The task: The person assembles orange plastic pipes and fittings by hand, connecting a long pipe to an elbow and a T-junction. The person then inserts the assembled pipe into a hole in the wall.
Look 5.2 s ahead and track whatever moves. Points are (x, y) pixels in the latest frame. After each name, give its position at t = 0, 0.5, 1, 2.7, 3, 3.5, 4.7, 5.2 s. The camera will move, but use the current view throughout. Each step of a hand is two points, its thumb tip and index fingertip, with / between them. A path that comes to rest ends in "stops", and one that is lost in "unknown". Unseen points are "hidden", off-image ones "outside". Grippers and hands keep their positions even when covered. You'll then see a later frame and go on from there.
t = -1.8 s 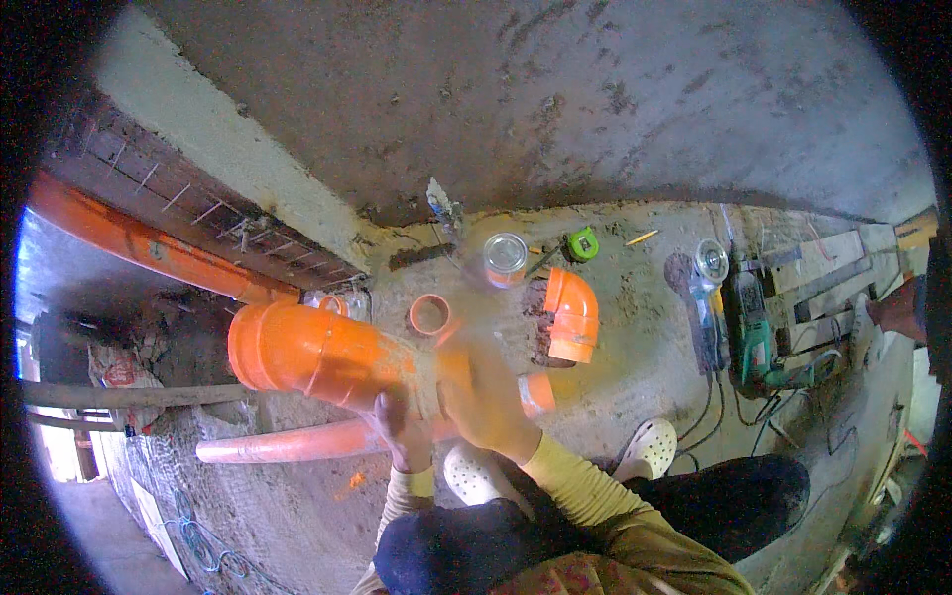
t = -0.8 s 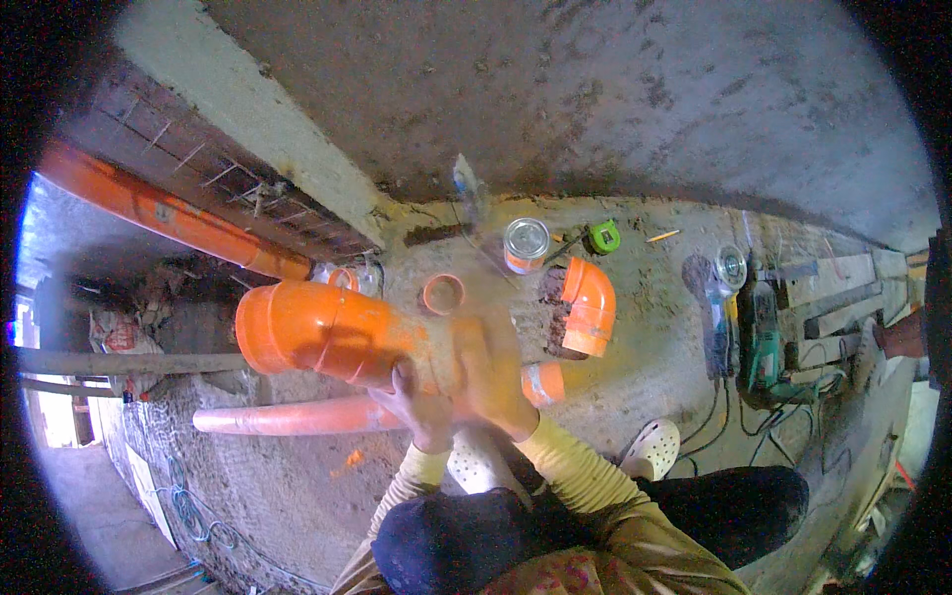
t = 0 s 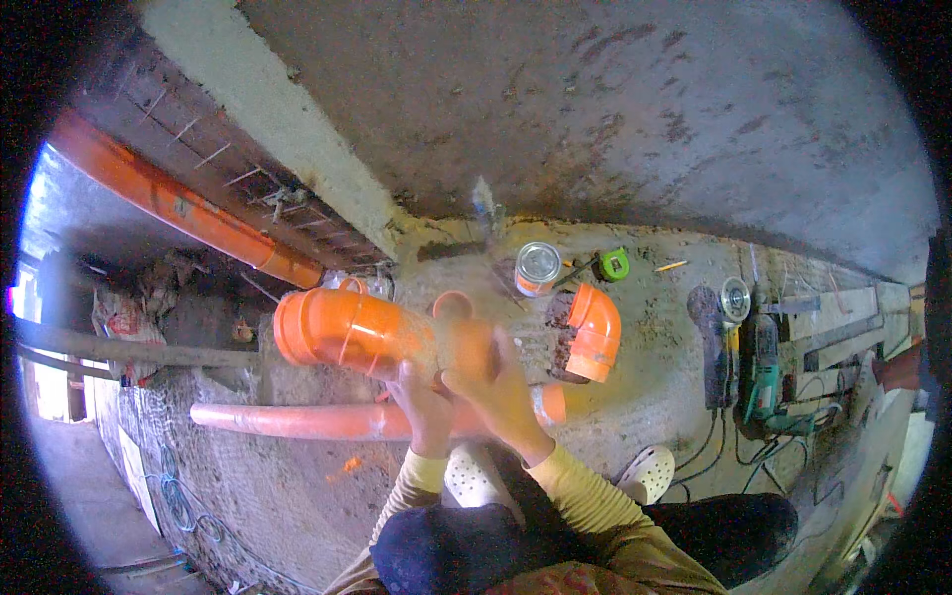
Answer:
orange elbow fitting with taped pipe stub: (379, 336) (452, 420) (460, 431) (461, 448) (455, 433) (425, 447) (409, 472) (410, 479)
orange elbow fitting with pale end: (597, 330) (597, 330) (597, 330) (597, 330) (597, 330) (597, 330) (514, 375) (529, 385)
left hand: (398, 364)/(401, 341) (439, 410)/(460, 365) (475, 463)/(484, 409) (447, 450)/(450, 388) (443, 437)/(435, 397) (434, 444)/(408, 410) (431, 447)/(447, 402) (434, 459)/(456, 422)
right hand: (448, 373)/(478, 317) (520, 423)/(494, 344) (503, 422)/(481, 370) (499, 384)/(492, 368) (525, 346)/(529, 325) (479, 342)/(486, 311) (522, 372)/(492, 373) (538, 390)/(505, 400)

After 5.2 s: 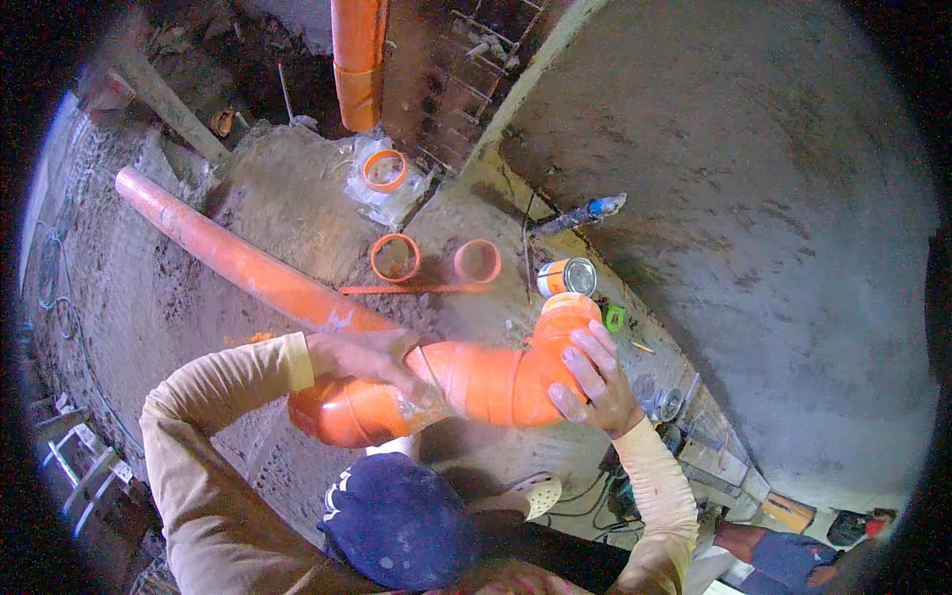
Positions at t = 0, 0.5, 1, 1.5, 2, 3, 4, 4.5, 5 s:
orange elbow fitting with taped pipe stub: (372, 409) (376, 410) (383, 405) (430, 390) (462, 407) (444, 427) (442, 431) (451, 438) (438, 436)
orange elbow fitting with pale end: (533, 378) (532, 372) (539, 367) (682, 384) (645, 351) (620, 353) (610, 358) (602, 358) (581, 362)
left hand: (425, 404)/(447, 373) (440, 391)/(459, 381) (447, 391)/(457, 374) (497, 407)/(555, 280) (537, 405)/(552, 300) (531, 416)/(520, 315) (521, 415)/(518, 322) (527, 420)/(514, 328) (492, 424)/(499, 342)
right hand: (552, 389)/(546, 388) (550, 378)/(553, 369) (549, 384)/(544, 385) (650, 404)/(713, 371) (662, 361)/(676, 306) (638, 370)/(666, 313) (634, 369)/(650, 313) (624, 357)/(636, 319) (591, 371)/(619, 324)

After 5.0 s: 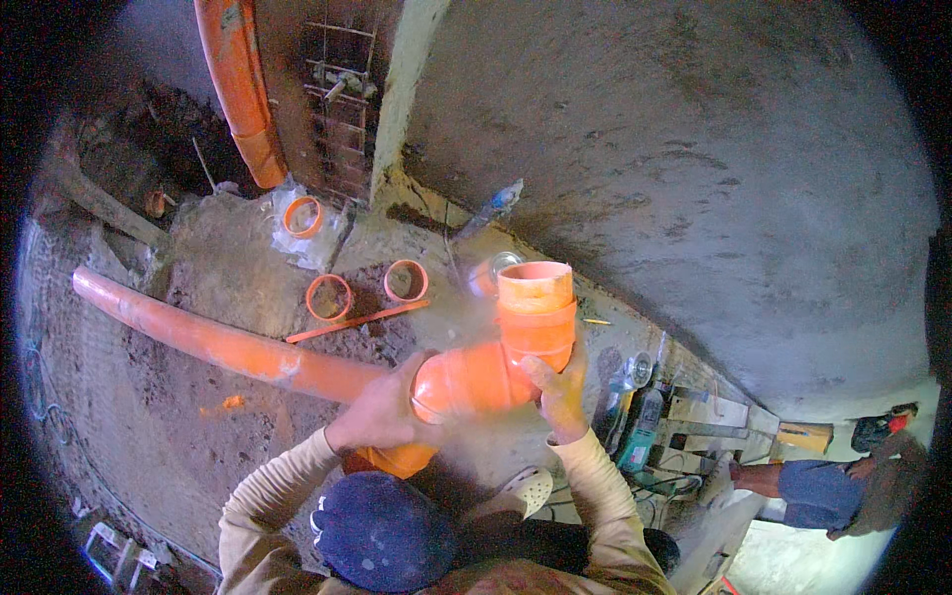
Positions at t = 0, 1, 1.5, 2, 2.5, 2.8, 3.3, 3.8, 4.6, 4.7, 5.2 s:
orange elbow fitting with taped pipe stub: (399, 455) (399, 461) (402, 466) (389, 458) (385, 457) (395, 463) (401, 467) (394, 470) stops
orange elbow fitting with pale end: (521, 354) (512, 365) (499, 387) (508, 368) (513, 361) (508, 363) (501, 363) (489, 375) (473, 369) stops
left hand: (446, 433)/(435, 354) (450, 435)/(436, 371) (445, 456)/(464, 397) (443, 435)/(434, 367) (444, 437)/(433, 360) (447, 438)/(431, 367) (452, 443)/(430, 373) (443, 449)/(426, 382) (427, 442)/(416, 381) (427, 445)/(416, 383) (436, 452)/(415, 386)
right hand: (523, 361)/(548, 308) (510, 370)/(525, 312) (509, 408)/(528, 317) (501, 381)/(531, 323) (510, 369)/(530, 317) (505, 367)/(527, 321) (497, 370)/(520, 323) (485, 379)/(504, 334) (470, 379)/(489, 334) (471, 379)/(488, 333) (465, 377)/(482, 341)

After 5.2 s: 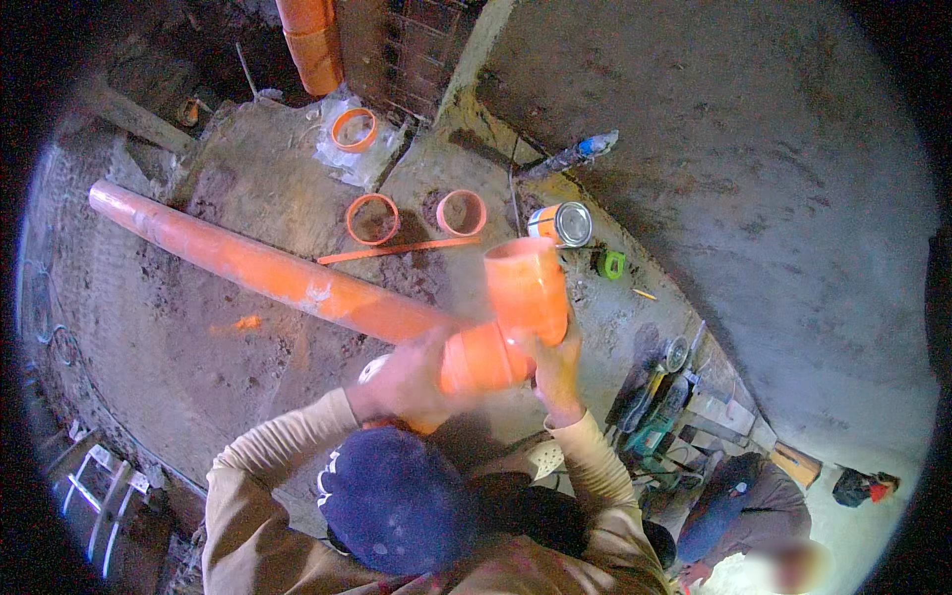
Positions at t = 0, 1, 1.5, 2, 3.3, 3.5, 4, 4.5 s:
orange elbow fitting with taped pipe stub: (416, 424) (393, 415) (403, 415) (422, 360) (426, 370) stops
orange elbow fitting with pale end: (521, 327) (499, 342) (522, 333) (599, 285) (576, 291) (574, 291) (577, 283) (563, 293)
left hand: (468, 406)/(457, 329) (447, 412)/(468, 355) (454, 403)/(445, 333) (458, 385)/(451, 320) (523, 306)/(534, 292) (522, 307)/(533, 290) (552, 328)/(591, 314) (504, 321)/(521, 305)
right hand: (516, 330)/(539, 293) (491, 354)/(532, 291) (507, 342)/(546, 301) (631, 298)/(604, 277) (620, 298)/(570, 278) (619, 299)/(567, 280) (605, 303)/(569, 281) (591, 305)/(562, 282)

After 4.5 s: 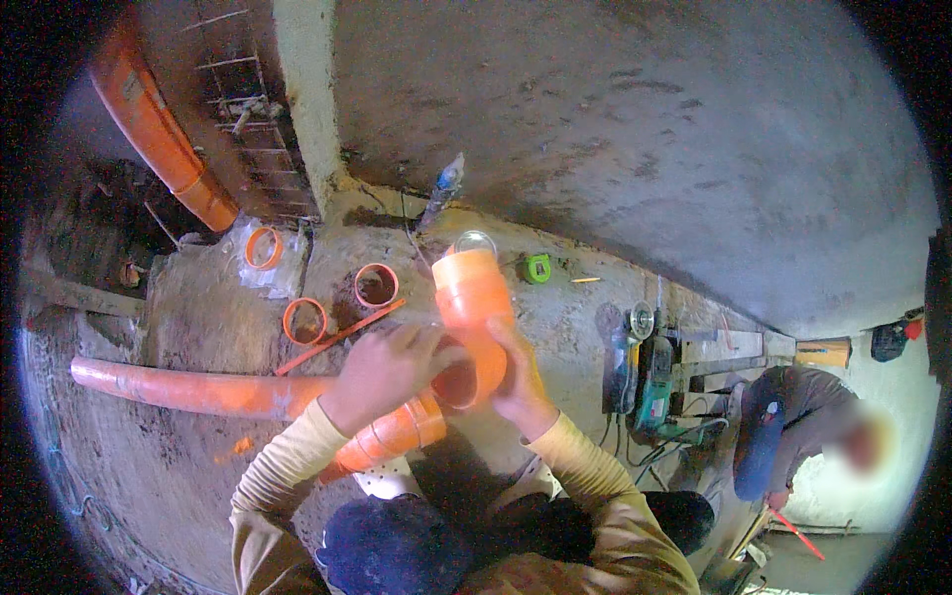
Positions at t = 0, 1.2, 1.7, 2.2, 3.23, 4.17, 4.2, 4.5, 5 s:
orange elbow fitting with pale end: (474, 323) (484, 337) (518, 319) (515, 314) (276, 398) (251, 366) (249, 365) (256, 343) (458, 380)
thin orange hacksaw blade: (341, 336) (341, 336) (341, 336) (341, 336) (341, 336) (395, 354) (405, 355) (416, 273) (516, 281)
left hand: (435, 369)/(443, 349) (395, 344)/(399, 327) (469, 399)/(475, 414) (446, 356)/(448, 330) (281, 413)/(278, 397) (254, 374)/(242, 360) (253, 371)/(236, 358) (274, 359)/(245, 348) (406, 436)/(414, 348)
right hand: (501, 323)/(474, 313) (472, 361)/(481, 289) (540, 331)/(518, 302) (532, 323)/(521, 291) (395, 335)/(395, 330) (416, 353)/(412, 343) (418, 349)/(418, 340) (424, 297)/(420, 303) (491, 317)/(488, 315)

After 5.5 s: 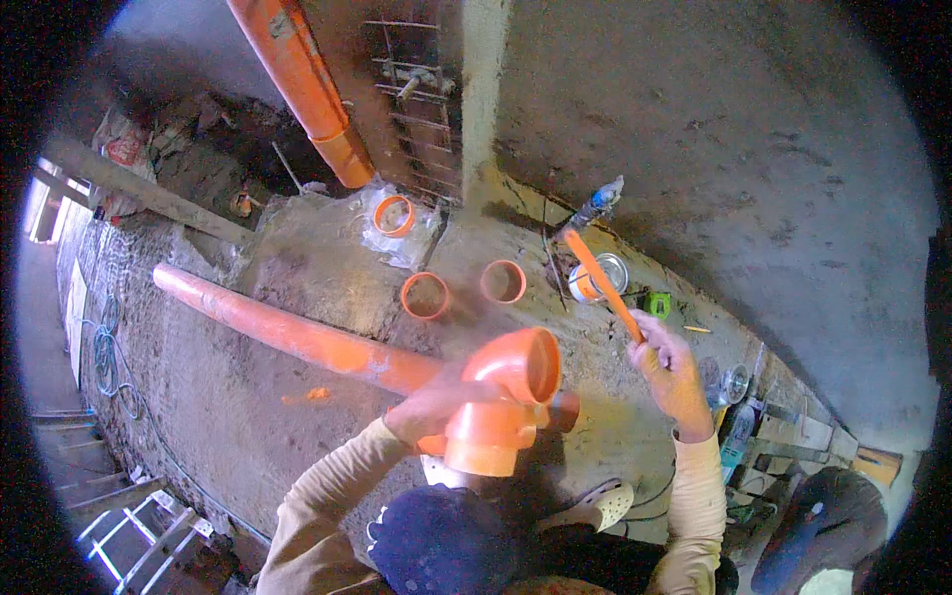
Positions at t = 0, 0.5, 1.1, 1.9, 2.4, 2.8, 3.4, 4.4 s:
orange elbow fitting with pale end: (495, 399) (474, 390) (473, 407) (464, 399) (465, 404) (466, 416) (454, 424) (525, 319)
thin orange hacksaw blade: (622, 308) (589, 372) (669, 379) (591, 488) (595, 514) (597, 536) (599, 562) hidden
left hand: (506, 395)/(513, 357) (475, 378)/(478, 351) (473, 408)/(481, 366) (469, 437)/(470, 342) (465, 447)/(462, 348) (461, 465)/(452, 355) (449, 463)/(445, 375) (473, 318)/(501, 320)
right hand: (622, 350)/(621, 327) (605, 388)/(597, 374) (571, 397)/(565, 382) (529, 431)/(523, 433) (517, 438)/(509, 432) (531, 441)/(532, 444) (521, 489)/(523, 514) (520, 387)/(519, 349)

